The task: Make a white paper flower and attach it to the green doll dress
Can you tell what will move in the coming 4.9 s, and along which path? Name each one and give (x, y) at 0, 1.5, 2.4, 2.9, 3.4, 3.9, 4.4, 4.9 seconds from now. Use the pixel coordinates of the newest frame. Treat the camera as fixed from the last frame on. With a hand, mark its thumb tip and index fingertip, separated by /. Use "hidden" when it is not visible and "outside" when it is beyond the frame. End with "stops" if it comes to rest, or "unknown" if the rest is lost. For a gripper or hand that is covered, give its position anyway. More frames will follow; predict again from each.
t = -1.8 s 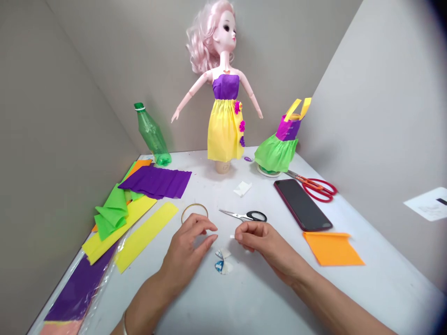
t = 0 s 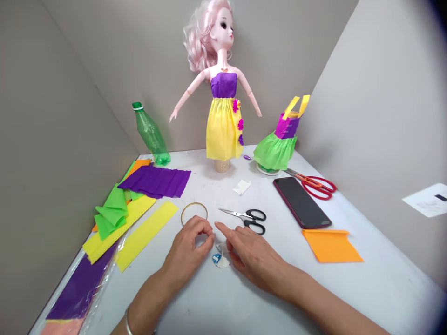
white and blue pleated paper flower: (221, 257) (217, 248) (222, 241) (224, 241) (226, 242) stops
left hand: (210, 233)/(210, 241) (217, 229)/(220, 236) (225, 235)/(220, 240) (228, 240)/(222, 245) (230, 243)/(224, 246) stops
right hand: (235, 249)/(217, 225) (234, 248)/(211, 231) (235, 245)/(230, 244) (233, 247)/(230, 251) (234, 243)/(231, 249) (236, 243)/(231, 250) (235, 242)/(231, 250) (235, 244)/(228, 235)

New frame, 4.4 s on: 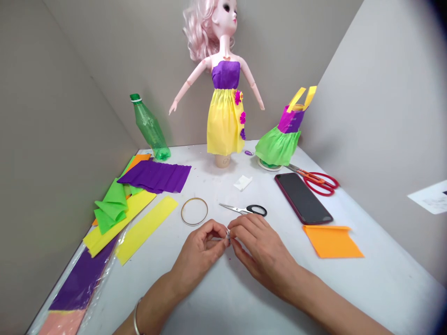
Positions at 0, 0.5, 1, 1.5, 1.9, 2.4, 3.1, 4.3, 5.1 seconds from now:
white and blue pleated paper flower: (228, 235) (230, 237) (235, 240) (234, 244) (235, 245) (236, 245) (236, 245) (230, 243) (228, 243)
right hand: (236, 237)/(232, 245) (236, 239)/(229, 230) (237, 246)/(228, 225) (238, 242)/(229, 225) (237, 242)/(227, 224) (237, 244)/(226, 226) (235, 245)/(225, 222) (234, 231)/(230, 222) (237, 233)/(230, 219)

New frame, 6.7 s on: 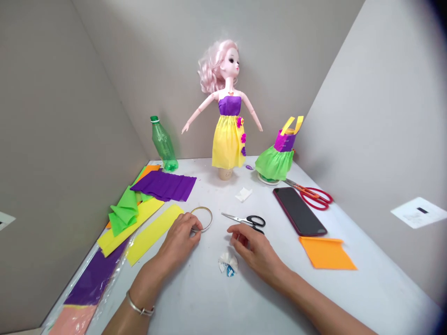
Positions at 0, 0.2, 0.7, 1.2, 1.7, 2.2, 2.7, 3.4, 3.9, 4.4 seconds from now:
thin ring of double-sided tape: (200, 220) (216, 224) (232, 238) (231, 234) (231, 235) (229, 232) (231, 227) (229, 226) (232, 232) (210, 212)
left hand: (198, 231)/(202, 232) (213, 233)/(213, 233) (230, 245)/(228, 244) (232, 242)/(229, 248) (228, 243)/(226, 243) (231, 245)/(224, 242) (229, 242)/(222, 241) (231, 243)/(232, 239) (230, 243)/(231, 243) (210, 221)/(206, 224)
right hand: (236, 239)/(228, 233) (235, 237)/(227, 222) (238, 234)/(232, 223) (238, 245)/(228, 233) (238, 245)/(226, 233) (236, 248)/(222, 234) (234, 247)/(223, 232) (237, 242)/(228, 224) (236, 242)/(228, 223) (255, 232)/(247, 227)

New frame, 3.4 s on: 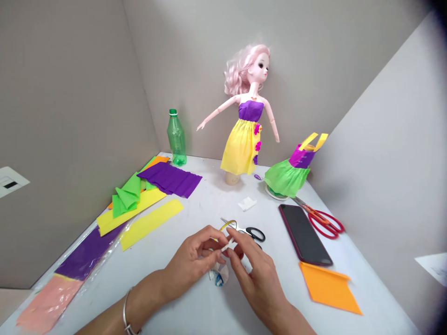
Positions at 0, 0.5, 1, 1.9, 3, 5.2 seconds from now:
thin ring of double-sided tape: (228, 234) (229, 241) (210, 214) (205, 214) (210, 219) (197, 222)
small black-handled scissors: (245, 232) (245, 232) (241, 234) (233, 237) (232, 241) (242, 229)
left hand: (226, 252)/(228, 247) (225, 251)/(226, 252) (208, 224)/(203, 226) (207, 222)/(203, 218) (211, 229)/(208, 220) (195, 237)/(206, 204)
right hand: (232, 251)/(226, 230) (231, 251)/(227, 230) (252, 245)/(245, 237) (242, 251)/(233, 232) (243, 250)/(231, 236) (245, 235)/(246, 228)

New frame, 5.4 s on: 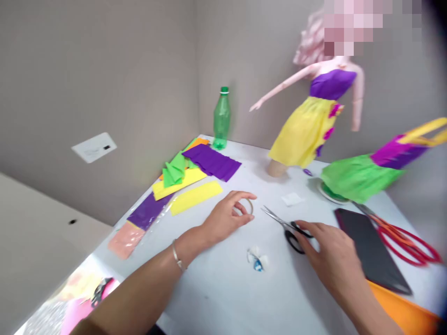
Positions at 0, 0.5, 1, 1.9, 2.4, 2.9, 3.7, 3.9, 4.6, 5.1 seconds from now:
white and blue pleated paper flower: (257, 260) (257, 260) (257, 260) (259, 260) (260, 262) (260, 267) (261, 270) stops
left hand: (253, 217)/(257, 199) (276, 235)/(281, 224) (279, 240)/(284, 228) (254, 244)/(260, 246) (254, 247)/(259, 252) (252, 251)/(258, 255) (252, 251)/(256, 255) (250, 250)/(256, 255) (251, 256)/(258, 259) (252, 240)/(253, 245)
right hand: (297, 232)/(295, 226) (289, 236)/(286, 234) (290, 235)/(289, 241) (282, 250)/(279, 252) (279, 249)/(276, 252) (277, 245)/(278, 248) (275, 260)/(266, 225) (273, 261)/(264, 225) (265, 262)/(257, 227) (271, 266)/(265, 224)

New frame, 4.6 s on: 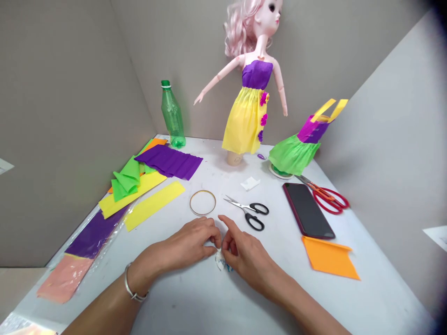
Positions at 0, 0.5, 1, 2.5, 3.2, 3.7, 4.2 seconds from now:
white and blue pleated paper flower: (222, 261) (223, 260) (221, 260) (225, 242) (226, 247) (222, 251) (222, 252)
left hand: (213, 249)/(219, 250) (210, 233)/(212, 238) (207, 235)/(207, 241) (212, 233)/(216, 231) (215, 237)/(218, 240) (210, 230)/(213, 234) (210, 233)/(215, 233)
right hand: (227, 250)/(217, 218) (232, 251)/(223, 214) (236, 263)/(213, 224) (235, 233)/(232, 203) (232, 235)/(226, 208) (231, 239)/(221, 210) (230, 243)/(221, 211)

